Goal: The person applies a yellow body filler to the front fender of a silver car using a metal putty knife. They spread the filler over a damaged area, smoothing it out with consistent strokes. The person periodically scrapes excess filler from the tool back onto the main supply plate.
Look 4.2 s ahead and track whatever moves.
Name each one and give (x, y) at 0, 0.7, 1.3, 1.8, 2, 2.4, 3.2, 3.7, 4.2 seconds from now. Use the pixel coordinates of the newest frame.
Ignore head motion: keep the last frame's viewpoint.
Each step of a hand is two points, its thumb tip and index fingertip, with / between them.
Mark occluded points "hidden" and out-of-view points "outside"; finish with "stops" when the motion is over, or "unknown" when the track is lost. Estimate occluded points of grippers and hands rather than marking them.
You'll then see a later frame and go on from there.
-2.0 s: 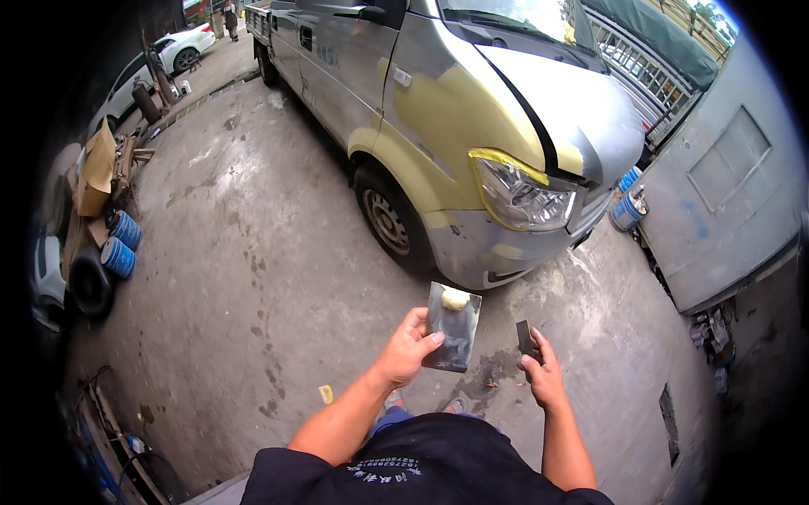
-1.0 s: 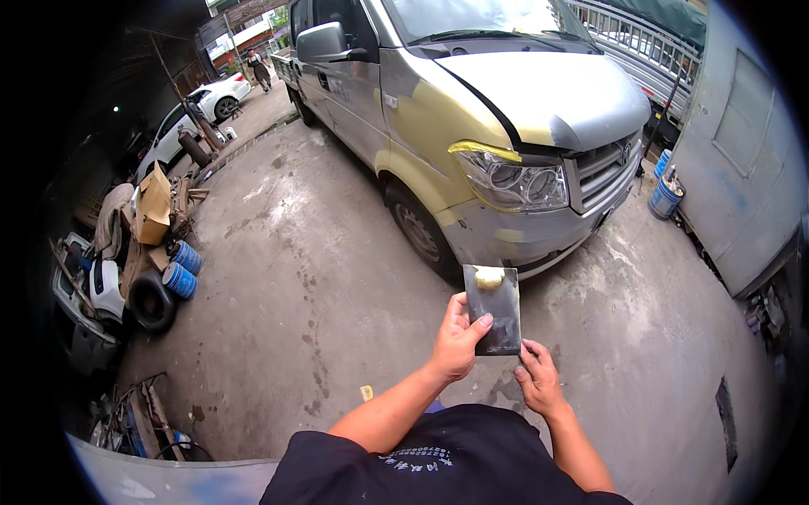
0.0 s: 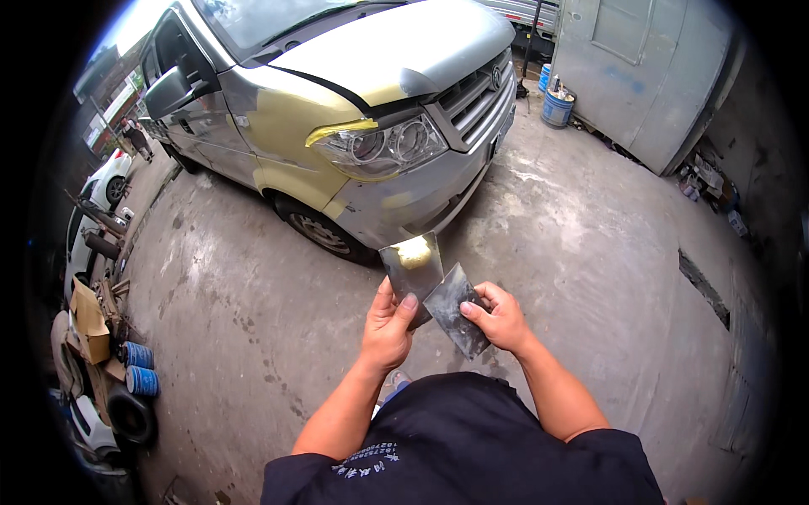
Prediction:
large metal putty plate: (415, 278) (457, 314) (465, 320) (442, 274) (460, 260) (459, 258) (464, 260) (458, 259) (461, 269)
small metal putty scraper: (458, 311) (496, 275) (498, 292) (510, 316) (483, 331) (487, 329) (486, 313) (498, 308) (502, 295)
left hand: (414, 300)/(408, 262) (441, 322)/(451, 295) (455, 320)/(460, 297) (441, 269)/(463, 249) (460, 262)/(480, 244) (462, 260)/(473, 248) (455, 257)/(470, 250) (455, 274)/(443, 237) (460, 290)/(455, 254)
right hand: (464, 307)/(467, 300) (503, 280)/(501, 249) (522, 312)/(499, 297) (521, 313)/(512, 284) (498, 323)/(483, 307) (496, 311)/(480, 297) (499, 297)/(484, 282) (505, 310)/(502, 288) (508, 298)/(506, 272)

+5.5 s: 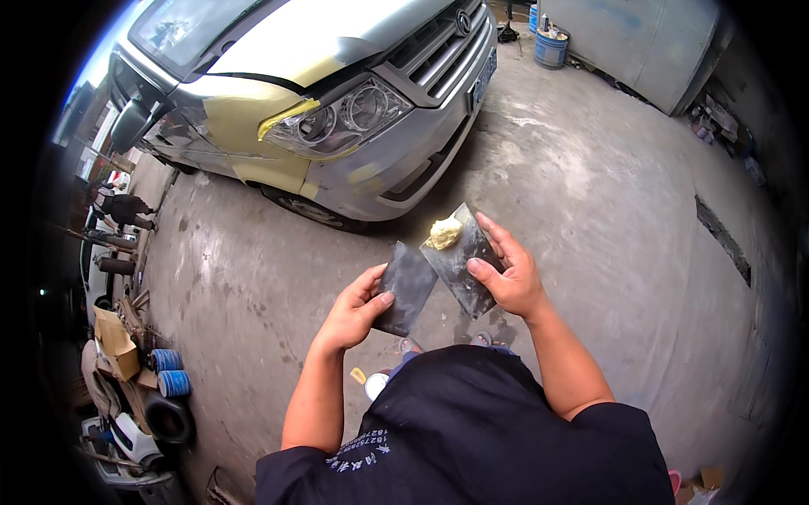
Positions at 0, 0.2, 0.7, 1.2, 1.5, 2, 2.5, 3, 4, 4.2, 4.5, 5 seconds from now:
large metal putty plate: (404, 288) (404, 301) (413, 309) (417, 252) (438, 257) (421, 249) (380, 254) (353, 284) (336, 291) (341, 292) (343, 292) (321, 304)
small metal putty scraper: (465, 260) (459, 259) (431, 281) (500, 255) (484, 246) (460, 265) (468, 274) (474, 280) (432, 279) (435, 282) (440, 282) (420, 282)
left hand: (391, 298)/(396, 268) (392, 303)/(399, 274) (399, 310)/(405, 282) (410, 261)/(405, 234) (438, 258)/(424, 240) (420, 255)/(407, 239) (380, 256)/(365, 241) (349, 286)/(341, 269) (331, 293)/(327, 277) (334, 294)/(332, 277) (335, 294)/(333, 277) (316, 310)/(306, 292)
right hand: (470, 263)/(473, 221) (472, 274)/(461, 246) (473, 298)/(444, 295) (511, 266)/(505, 242) (491, 259)/(494, 234) (470, 276)/(451, 250) (456, 294)/(429, 280) (476, 274)/(469, 252) (438, 274)/(430, 271) (437, 273)/(431, 271) (440, 275)/(436, 271) (424, 281)/(418, 263)

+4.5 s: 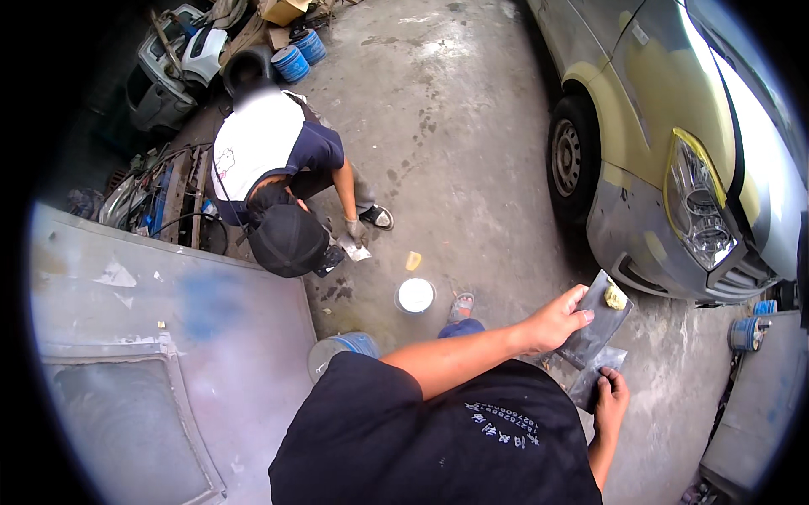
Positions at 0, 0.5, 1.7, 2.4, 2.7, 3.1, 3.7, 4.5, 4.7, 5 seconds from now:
large metal putty plate: (595, 319) (586, 308) (584, 302) (573, 295) (575, 296) (578, 295) (595, 301) (627, 309) stops
small metal putty scraper: (597, 379) (604, 374) (603, 374) (595, 372) (594, 376) (595, 375) (581, 358) (598, 363) stops
left hand: (594, 315)/(603, 299) (580, 306)/(590, 282) (579, 290)/(590, 275) (569, 287)/(577, 270) (573, 292)/(578, 267) (575, 286)/(582, 268) (591, 296)/(599, 275) (552, 259)/(557, 259) (561, 257)/(563, 252) (561, 249)/(559, 243)
right hand: (604, 380)/(604, 371) (607, 380)/(619, 366) (614, 374)/(633, 355) (604, 373)/(620, 355) (602, 375)/(617, 358) (603, 375)/(616, 359) (589, 357)/(590, 354) (613, 360)/(613, 363) stops

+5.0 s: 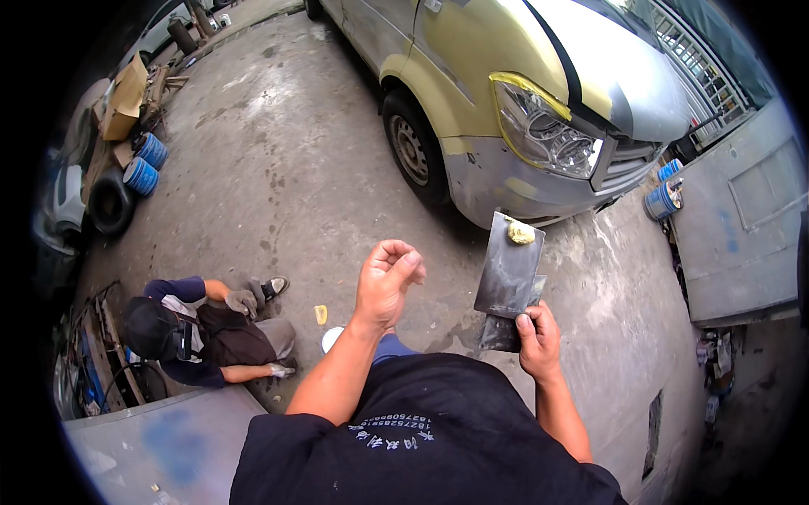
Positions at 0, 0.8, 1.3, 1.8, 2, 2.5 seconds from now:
large metal putty plate: (509, 265) (474, 238) (503, 233) (506, 246) (495, 242) (480, 235)
small metal putty scraper: (507, 326) (474, 297) (512, 289) (524, 297) (516, 292) (503, 288)
left hand: (411, 255)/(408, 250) (387, 234)/(380, 208) (409, 233)/(406, 219) (440, 277)/(426, 257) (421, 272)/(416, 260) (406, 262)/(415, 259)
right hand: (520, 316)/(522, 320) (487, 285)/(490, 289) (523, 277)/(525, 281) (532, 282)/(534, 286) (524, 279)/(526, 280) (510, 274)/(512, 274)

